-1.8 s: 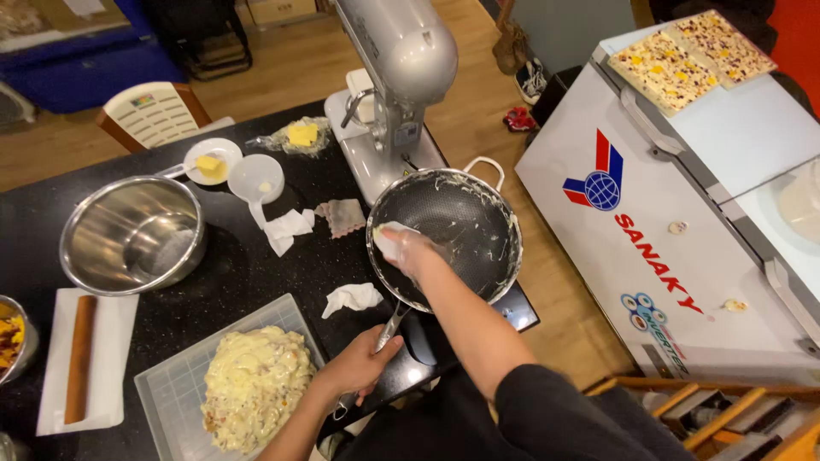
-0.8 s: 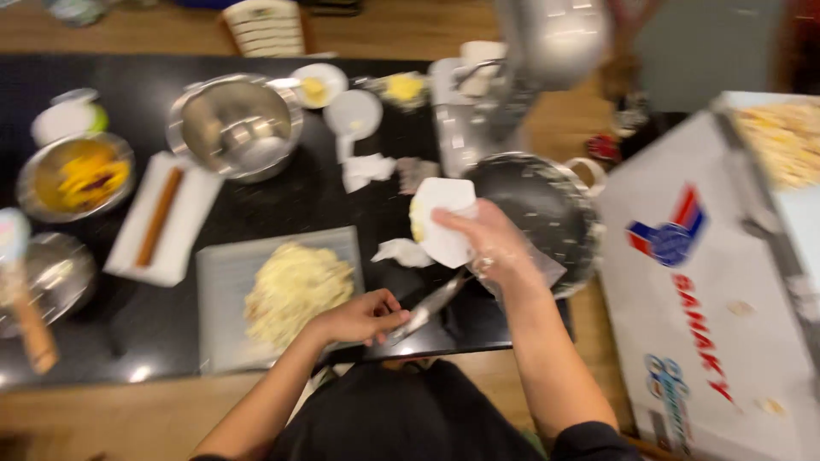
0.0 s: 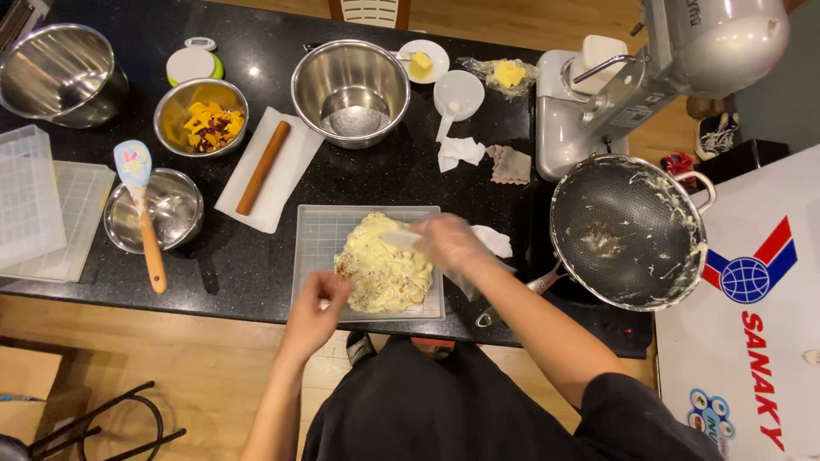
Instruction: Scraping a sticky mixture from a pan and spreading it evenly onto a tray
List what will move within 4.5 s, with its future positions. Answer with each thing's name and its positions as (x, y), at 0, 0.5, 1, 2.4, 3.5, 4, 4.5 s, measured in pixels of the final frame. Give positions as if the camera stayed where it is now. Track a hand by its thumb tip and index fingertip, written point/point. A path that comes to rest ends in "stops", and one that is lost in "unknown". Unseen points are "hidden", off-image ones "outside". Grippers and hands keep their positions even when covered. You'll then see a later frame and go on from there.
white plastic dough scraper: (402, 238) (405, 230) (364, 203) (366, 217) (477, 197) (547, 242) (368, 215)
left hand: (347, 285)/(344, 290) (394, 240)/(400, 226) (362, 201)/(359, 207) (350, 214)/(354, 219) (456, 195)/(447, 186) (528, 234)/(522, 233) (359, 222)/(353, 222)
right hand: (414, 252)/(411, 238) (419, 246)/(421, 246) (375, 214)/(372, 220) (390, 217)/(387, 221) (442, 238)/(448, 234) (785, 238)/(750, 233) (756, 229)/(660, 184)

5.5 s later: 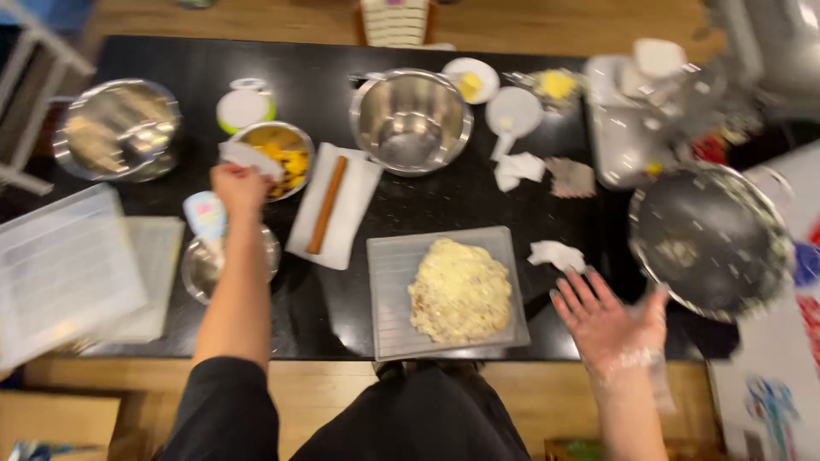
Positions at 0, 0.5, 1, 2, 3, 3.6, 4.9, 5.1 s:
clear plastic grid tray: (447, 293) (447, 293) (447, 293) (447, 293) (455, 291) (469, 292) stops
sticky pale yellow nougat mixture: (459, 291) (459, 291) (459, 291) (459, 291) (459, 291) (478, 281) (469, 283) (468, 283)
left hand: (257, 170)/(245, 168) (412, 268)/(410, 262) (596, 391)/(591, 393) (467, 328)/(451, 308) (390, 280)/(373, 269) (394, 297)/(395, 287) (391, 303)/(396, 292) (390, 304)/(397, 295)
right hand: (669, 290)/(591, 273) (707, 317)/(643, 286) (653, 271)/(608, 230) (539, 281)/(535, 266) (506, 279)/(527, 251) (480, 289)/(512, 251) (433, 307)/(425, 240) (446, 322)/(421, 273)

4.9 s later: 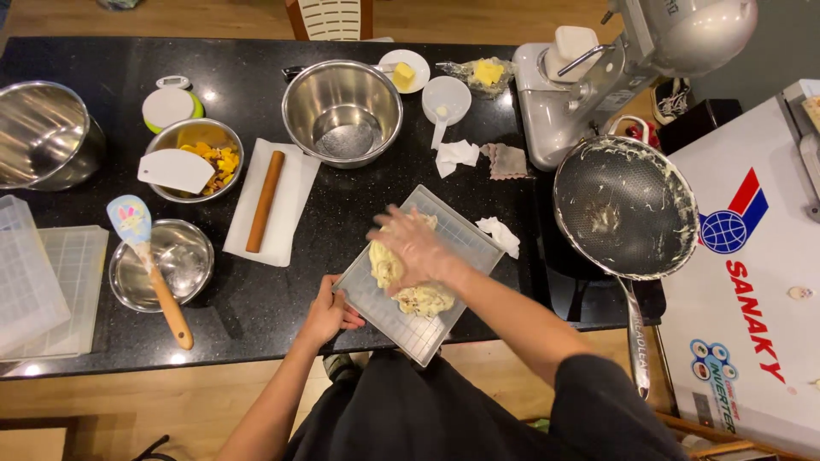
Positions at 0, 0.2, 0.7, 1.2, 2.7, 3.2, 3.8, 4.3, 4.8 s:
sticky pale yellow nougat mixture: (413, 265) (413, 266) (414, 266) (414, 258) (426, 259) (427, 256) (425, 252) (431, 258) (420, 249)
left hand: (339, 292)/(345, 282) (338, 293)/(345, 284) (335, 294)/(342, 286) (338, 294)/(344, 285) (339, 292)/(344, 284) (337, 296)/(343, 287) (337, 292)/(342, 284) (334, 298)/(339, 289) (347, 313)/(350, 299)
right hand: (378, 291)/(365, 226) (393, 305)/(366, 260) (391, 280)/(406, 258) (399, 291)/(385, 268) (397, 257)/(404, 221) (413, 203)/(423, 216) (371, 279)/(388, 226) (474, 188)/(443, 185) (398, 257)/(430, 222)

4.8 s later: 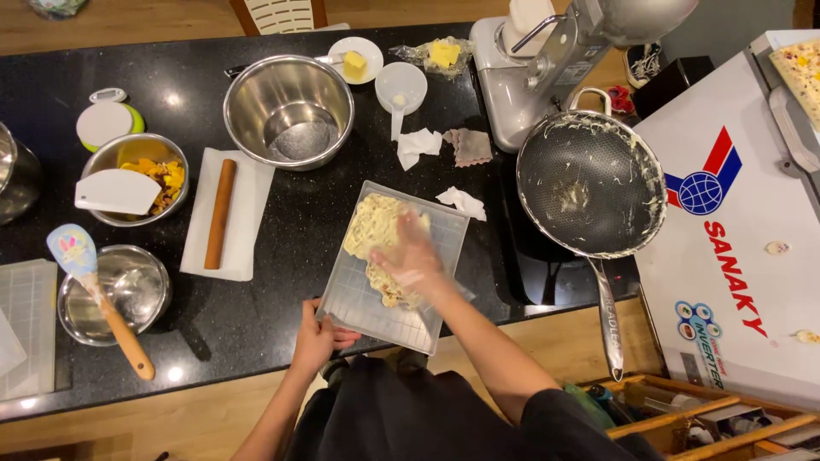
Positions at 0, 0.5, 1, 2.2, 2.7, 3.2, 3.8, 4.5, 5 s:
left hand: (325, 319)/(327, 304) (333, 314)/(334, 305) (404, 316)/(391, 305) (328, 305)/(329, 304) (326, 307)/(330, 306) (327, 307)/(331, 307) (325, 306)/(332, 304) (325, 309)/(332, 309) (345, 321)/(351, 321)
right hand: (365, 259)/(398, 218) (333, 317)/(344, 261) (474, 211)/(435, 194) (385, 227)/(386, 217) (364, 259)/(361, 252) (337, 317)/(349, 280) (324, 325)/(339, 267) (340, 264)/(365, 217) (338, 240)/(359, 202)

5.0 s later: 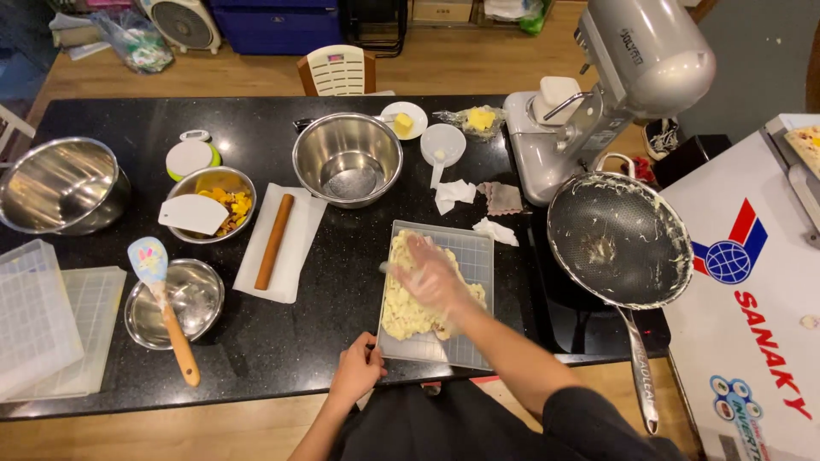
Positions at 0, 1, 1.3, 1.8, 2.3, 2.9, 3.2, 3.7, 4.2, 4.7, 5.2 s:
clear plastic grid tray: (437, 295) (448, 303) (447, 304) (449, 301) (449, 301) (441, 285) (424, 294) (422, 288) (424, 293) (420, 295) (419, 299)
sticky pale yellow nougat mixture: (424, 288) (437, 296) (435, 296) (430, 295) (430, 295) (430, 292) (419, 293) (416, 288) (418, 297) (410, 303) (416, 306)
left hand: (375, 349)/(380, 350) (402, 387)/(406, 384) (404, 392)/(407, 388) (483, 399)/(452, 378) (442, 318)/(438, 300) (367, 319)/(370, 316) (344, 341)/(358, 333) (343, 327)/(352, 325) (333, 332)/(359, 328) (324, 328)/(357, 334) (325, 342)/(361, 345)
right hand: (385, 264)/(404, 234) (384, 325)/(399, 277) (375, 300)/(409, 306) (486, 280)/(455, 256) (457, 296)/(483, 274) (402, 320)/(421, 261) (377, 306)/(391, 262) (346, 346)/(371, 278) (363, 348)/(371, 303) (339, 322)/(359, 292) (374, 361)/(374, 356)

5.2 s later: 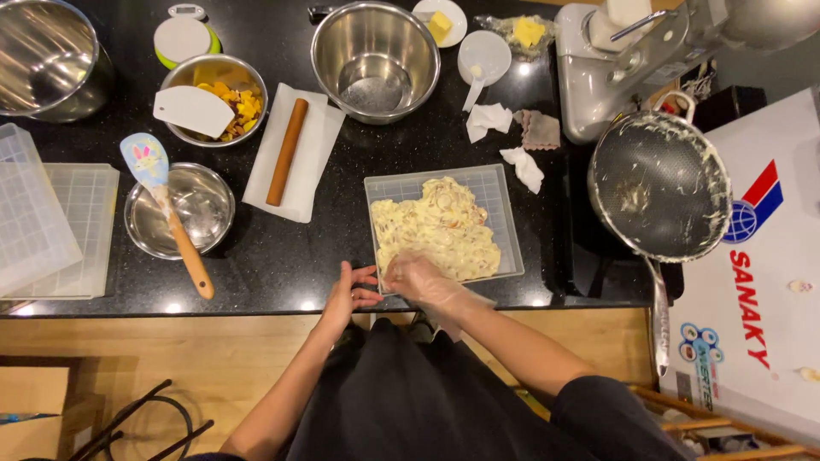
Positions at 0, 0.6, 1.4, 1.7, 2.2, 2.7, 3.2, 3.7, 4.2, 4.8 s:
sticky pale yellow nougat mixture: (433, 234) (433, 234) (433, 231) (435, 233) (437, 232) (435, 232) (435, 232) (437, 230) (436, 221) (445, 222)
left hand: (340, 263)/(375, 269) (345, 259)/(375, 270) (356, 260)/(374, 268) (357, 258)/(376, 266) (355, 259)/(377, 268) (436, 289)/(426, 290) (472, 330)/(452, 339) (360, 210)/(362, 233) (380, 162)/(374, 149) (379, 170)/(373, 180)
right hand: (386, 285)/(386, 281) (394, 273)/(389, 271) (389, 285)/(394, 282) (400, 256)/(404, 259) (379, 320)/(390, 271) (466, 205)/(430, 212) (466, 208)/(448, 196) (361, 286)/(386, 222) (362, 274)/(379, 227) (385, 253)/(385, 221)

